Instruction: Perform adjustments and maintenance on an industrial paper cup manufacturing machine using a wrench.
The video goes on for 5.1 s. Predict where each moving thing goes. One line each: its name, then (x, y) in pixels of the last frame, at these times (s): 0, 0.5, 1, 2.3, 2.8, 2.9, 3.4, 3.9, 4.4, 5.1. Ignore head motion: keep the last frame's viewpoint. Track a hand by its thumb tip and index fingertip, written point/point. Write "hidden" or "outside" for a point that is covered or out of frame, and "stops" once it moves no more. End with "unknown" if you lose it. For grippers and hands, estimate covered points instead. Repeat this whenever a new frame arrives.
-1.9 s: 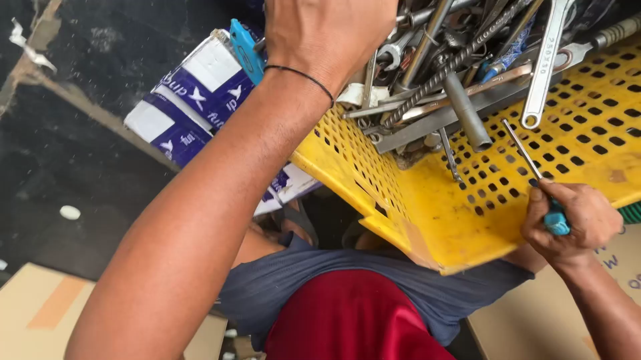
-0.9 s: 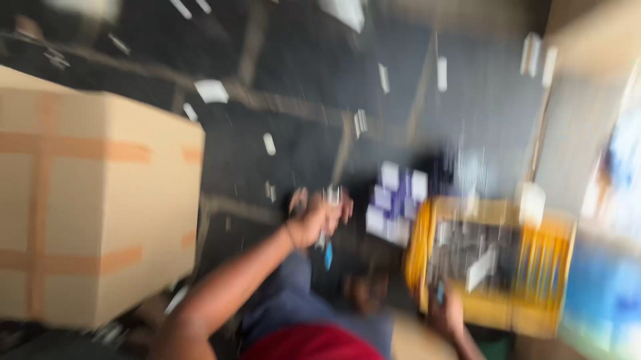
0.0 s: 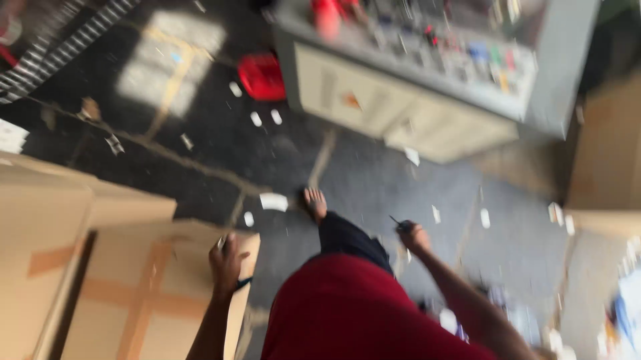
blue T-handle hex key: (403, 226) (148, 47) hidden outside outside outside outside outside outside outside
blue T-handle hex key: (241, 283) (162, 97) hidden outside outside outside outside outside outside outside
left hand: (245, 235)/(245, 249) (135, 79)/(146, 82) (16, 76)/(18, 82) outside outside outside outside outside outside outside
right hand: (394, 227)/(399, 226) (131, 53)/(130, 51) unknown

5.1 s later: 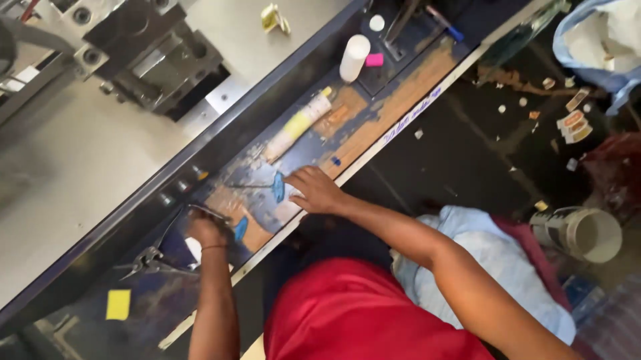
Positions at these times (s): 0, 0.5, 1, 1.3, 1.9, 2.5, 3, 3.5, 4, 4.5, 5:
blue T-handle hex key: (236, 227) (245, 215) (338, 157) (337, 150) (282, 112) (188, 12) (175, 0) (170, 28) (165, 59) (179, 13) outside
left hand: (195, 206)/(204, 206) (190, 210)/(199, 195) (284, 138)/(297, 123) (289, 147)/(315, 138) (284, 131)/(270, 121) (149, 125)/(144, 128) (147, 122)/(140, 124) (149, 123)/(142, 126) stops
right hand: (292, 200)/(285, 179) (331, 164)/(327, 153) (342, 132)/(329, 130) (332, 129)/(324, 126) (295, 53)/(283, 49) outside outside (191, 0)/outside outside outside outside

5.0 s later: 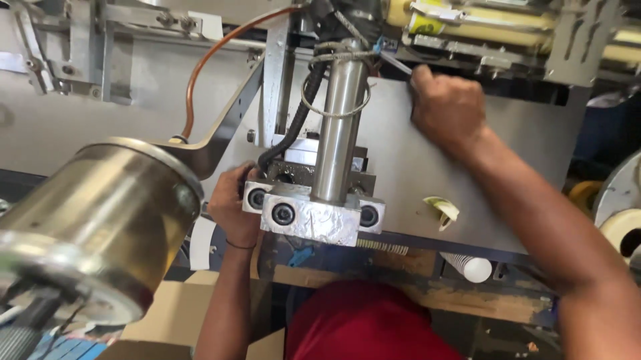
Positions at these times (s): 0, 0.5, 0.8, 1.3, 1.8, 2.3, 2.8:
blue T-handle hex key: (389, 56) (351, 171) (335, 222) (279, 211) stops
larger silver open-end wrench: (234, 213) (234, 213) (234, 213) (234, 213) (243, 222) (508, 207) (397, 94)
small silver open-end wrench: hidden (271, 179) (239, 203) (206, 228) (188, 250) hidden hidden
left hand: (256, 168)/(249, 163) (253, 164)/(252, 160) (212, 191)/(207, 184) (182, 220)/(178, 219) (154, 237)/(142, 231) (214, 212)/(208, 202) (229, 162)/(225, 159)

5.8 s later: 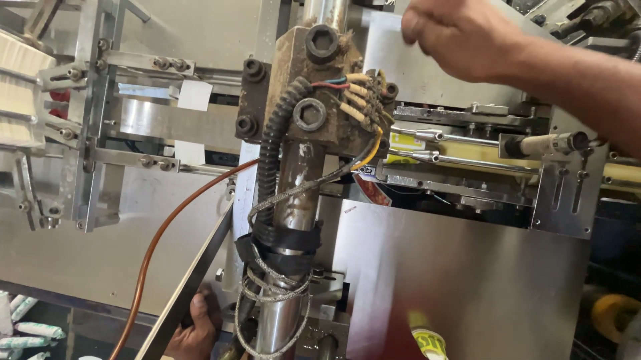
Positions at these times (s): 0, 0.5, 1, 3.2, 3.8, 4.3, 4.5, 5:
curved white paper cup blank: hidden hidden hidden outside outside (208, 300) (201, 296) (201, 296)
right hand: (406, 57)/(403, 63) (412, 79)/(399, 73) (403, 80)/(411, 86) outside outside (238, 325)/(239, 323) outside/(284, 347) outside

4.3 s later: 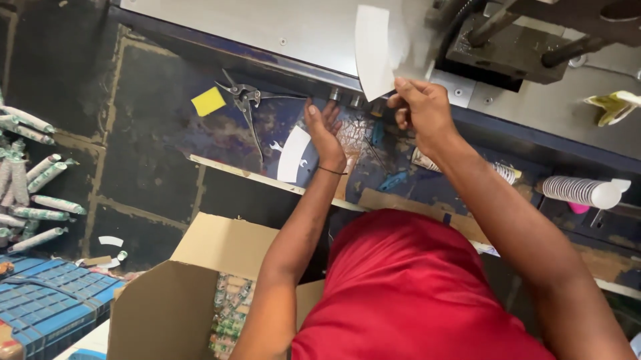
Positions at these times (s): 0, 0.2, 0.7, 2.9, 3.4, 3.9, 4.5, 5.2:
curved white paper cup blank: (374, 52) (359, 44) stops
right hand: (399, 82)/(391, 90) (425, 135)/(420, 129) (476, 246)/(478, 246) (549, 227)/(554, 240) (551, 225)/(553, 239) (569, 217)/(562, 228) (566, 229)/(573, 228) (566, 224)/(564, 230)

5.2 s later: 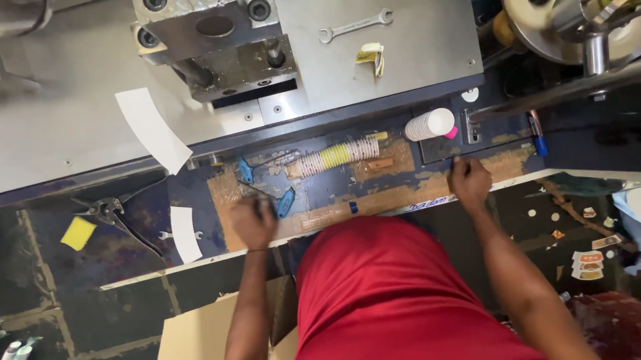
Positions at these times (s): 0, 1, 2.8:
left hand: (263, 202)/(257, 196) (201, 183)/(200, 194) unknown
right hand: (457, 158)/(460, 162) (463, 147)/(469, 154) (461, 155)/(482, 160)

